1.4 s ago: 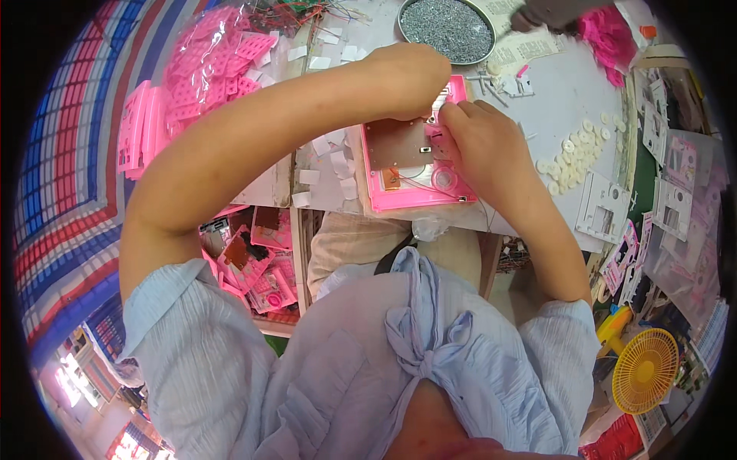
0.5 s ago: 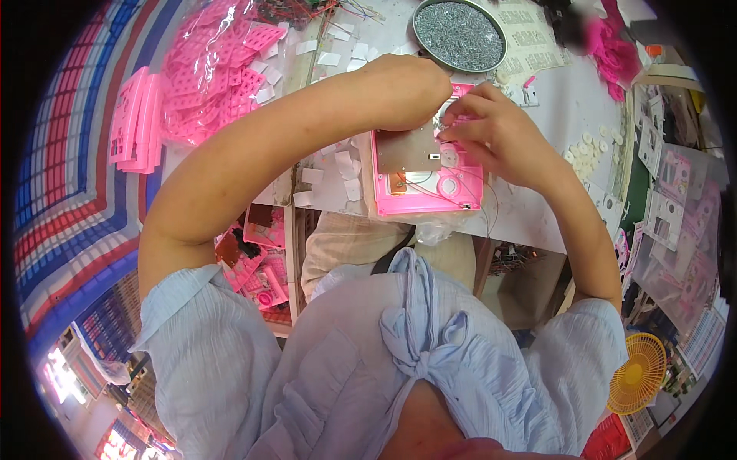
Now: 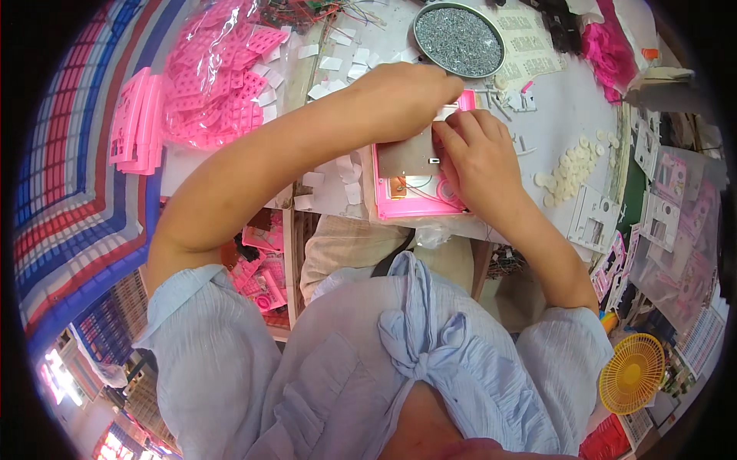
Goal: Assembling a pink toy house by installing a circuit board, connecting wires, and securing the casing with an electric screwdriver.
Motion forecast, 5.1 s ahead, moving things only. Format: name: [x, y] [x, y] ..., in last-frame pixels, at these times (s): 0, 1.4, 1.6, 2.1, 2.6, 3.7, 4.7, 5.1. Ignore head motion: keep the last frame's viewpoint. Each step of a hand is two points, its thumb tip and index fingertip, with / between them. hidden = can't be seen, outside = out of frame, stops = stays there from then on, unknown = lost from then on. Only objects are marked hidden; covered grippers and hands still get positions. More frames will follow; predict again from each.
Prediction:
black plastic toy module: hidden outside [543, 32] [432, 142] [429, 142] [429, 144] [436, 138] [439, 138]
gray electric screwdriver: hidden hidden hidden hidden hidden [679, 115] [638, 189] [625, 190]
left hand: [439, 104]/[437, 92] [409, 130]/[406, 122] [393, 135]/[391, 126] [405, 130]/[407, 119] [407, 148]/[418, 134] [446, 45]/[443, 42] [438, 162]/[443, 153] [437, 163]/[432, 143]
right hand: [448, 149]/[441, 128] outside [526, 27]/outside [447, 166]/[443, 122] [448, 162]/[436, 131] unknown

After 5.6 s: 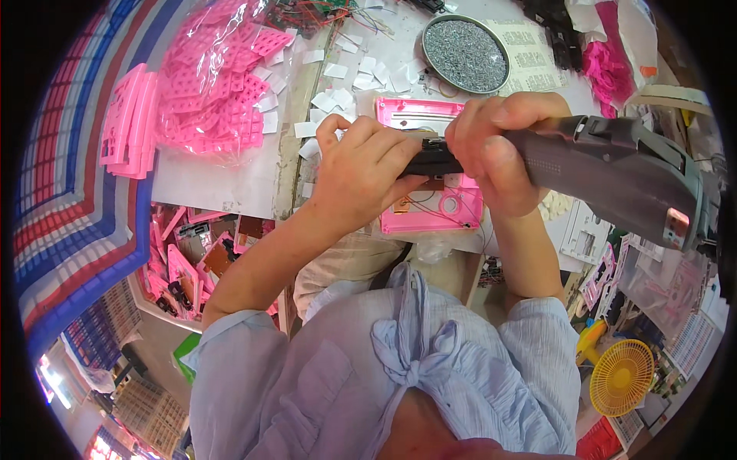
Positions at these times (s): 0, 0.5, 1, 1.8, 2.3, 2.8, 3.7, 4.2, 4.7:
pink toy casing with circuit board: [430, 172] [430, 172] [430, 172] [430, 172] [430, 172] [430, 172] [433, 170] [422, 166] [186, 292]
black plastic toy module: [428, 159] [426, 163] [436, 138] [422, 116] [436, 117] [436, 117] [442, 118] [416, 109] hidden
gray electric screwdriver: [593, 163] [571, 167] [639, 39] [639, 39] [639, 39] [618, 50] [586, 73] [565, 28] [565, 28]
left hand: [416, 180]/[418, 148] [423, 184]/[420, 153] [426, 177]/[402, 120] [417, 173]/[410, 123] [447, 52]/[444, 54] [453, 89]/[452, 80] [438, 134]/[436, 111] [419, 131]/[421, 99] [167, 290]/[158, 276]
right hand: [479, 139]/[497, 107] [423, 159]/[445, 127] [463, 162]/[455, 125] [450, 133]/[446, 111] [475, 126]/[469, 105] [576, 51]/outside [488, 60]/[497, 56] [517, 43]/[488, 4] [579, 63]/[589, 65]

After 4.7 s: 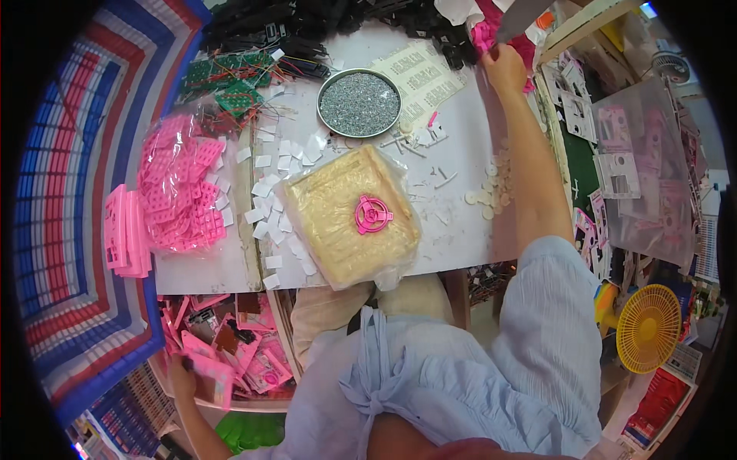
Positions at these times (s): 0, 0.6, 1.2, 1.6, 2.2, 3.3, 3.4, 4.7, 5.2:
pink toy casing with circuit board: [207, 370] hidden hidden hidden hidden [169, 330] stops
magenta plastic dial: [486, 38] [507, 43] [373, 235] [363, 231] [440, 148] hidden hidden [461, 114] [461, 114]
second pink toy casing with circuit board: hidden hidden hidden hidden hidden [181, 370] [185, 368] [237, 367] [264, 338]
left hand: [189, 370]/[178, 358] [363, 308]/[358, 298] [382, 248]/[388, 243] [367, 248]/[382, 232] [383, 283]/[373, 253] [198, 368]/[195, 370] [199, 368]/[196, 369] [261, 412]/[252, 411] [219, 385]/[214, 382]
right hand: [483, 53]/[494, 50] [501, 64]/[500, 52] [393, 225]/[385, 206] [384, 237]/[382, 225] [453, 142]/[454, 137] [544, 94]/[542, 87] [549, 94]/[547, 88] [280, 366]/[256, 342] [288, 343]/[271, 324]

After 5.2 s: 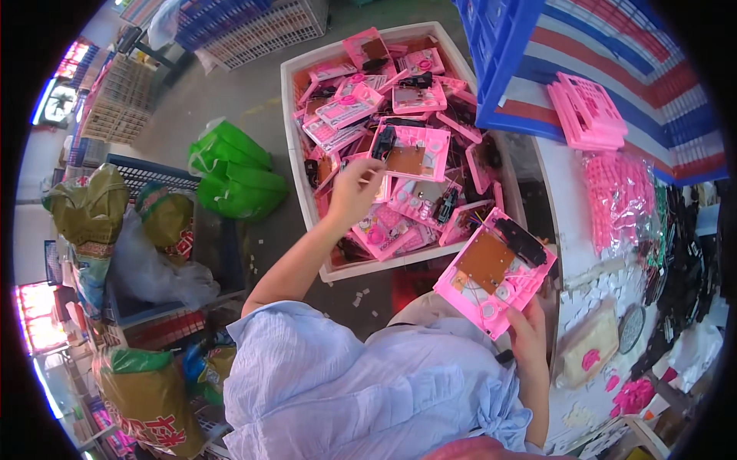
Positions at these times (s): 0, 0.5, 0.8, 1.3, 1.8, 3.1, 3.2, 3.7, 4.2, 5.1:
pink toy casing with circuit board: [418, 95] [418, 95] [419, 99] [385, 81] [492, 222] [597, 351] [597, 347] stops
black plastic toy module: [416, 80] [416, 80] [415, 83] [377, 55] [513, 180] [617, 340] [616, 333] stops
second pink toy casing with circuit board: [495, 271] [482, 257] [481, 254] [475, 202] hidden hidden hidden hidden hidden hidden
left hand: [385, 178]/[386, 169] [378, 109]/[374, 110] [405, 111]/[398, 110] [365, 108]/[356, 92] [437, 228]/[445, 188] [573, 338]/[598, 327] [570, 342]/[595, 331] [576, 339]/[590, 329] [579, 351]/[591, 346] [579, 347]/[588, 342]
right hand: [509, 309]/[513, 282] [494, 292]/[501, 264] [492, 287]/[498, 261] [485, 223]/[487, 209] [532, 261]/[542, 247] [584, 370]/[590, 366] [587, 365]/[594, 359] [588, 366]/[593, 359] [583, 361]/[586, 360] [586, 358]/[588, 359]

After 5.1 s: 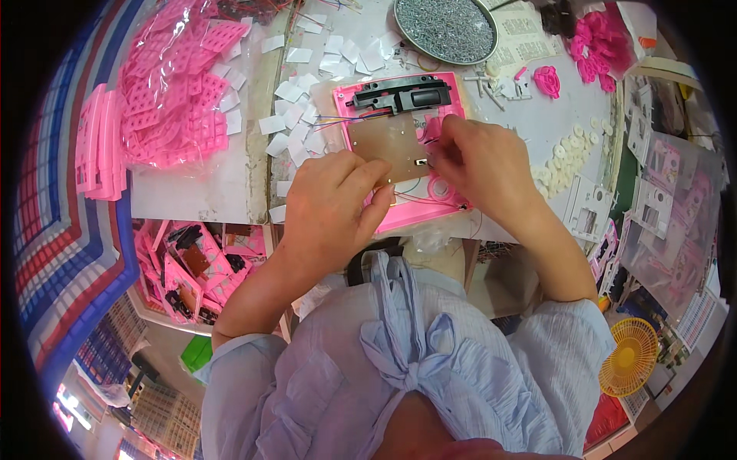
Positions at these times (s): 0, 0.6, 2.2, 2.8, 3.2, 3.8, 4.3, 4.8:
pink toy casing with circuit board: [402, 152] [404, 146] [410, 150] [410, 150] [410, 150] [405, 154] [413, 156] [187, 325]
black plastic toy module: [401, 94] [394, 95] [406, 93] [406, 93] [406, 93] [401, 94] [415, 93] [163, 304]
gray electric screwdriver: hidden hidden hidden [638, 204] [627, 223] [589, 178] [619, 95] hidden
left hand: [384, 191]/[383, 173] [419, 195]/[437, 163] [428, 19]/[418, 14] [450, 163]/[457, 158] [445, 190]/[441, 176] [426, 187]/[423, 162] [419, 112]/[410, 68] [168, 310]/[157, 294]
right hand: [439, 150]/[448, 143] [521, 167]/[522, 160] unknown

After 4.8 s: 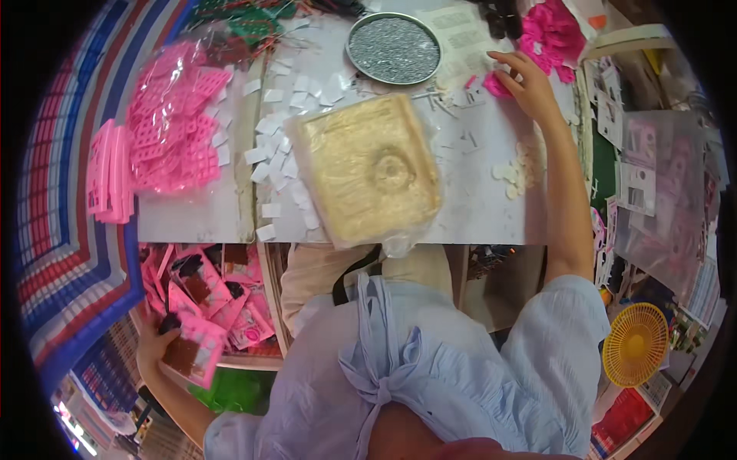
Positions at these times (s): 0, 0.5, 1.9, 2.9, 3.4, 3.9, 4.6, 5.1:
pink toy casing with circuit board: [191, 347] [189, 306] hidden hidden hidden hidden hidden hidden
magenta plastic dial: [497, 84] [509, 108] [401, 177] [397, 168] hidden hidden hidden hidden
pink front panel with cutouts: [100, 168] [100, 168] [72, 182] [295, 186] [375, 172] [385, 157] [350, 160] [355, 158]
printed piggy bank face card: hidden hidden hidden [568, 199] [568, 199] [590, 169] [349, 190] [344, 185]
left hand: [173, 331]/[163, 316] [171, 308]/[163, 316] [63, 183]/[56, 186] [256, 190]/[260, 173] [302, 178]/[302, 141] [325, 155]/[307, 118] [312, 172]/[294, 134] [360, 199]/[263, 124]
right hand: [498, 73]/[490, 55] [514, 103]/[502, 91] [410, 169]/[398, 153] [392, 161]/[394, 147] [477, 223]/[473, 182] [600, 205]/[602, 188] [400, 180]/[398, 118] [378, 209]/[390, 134]

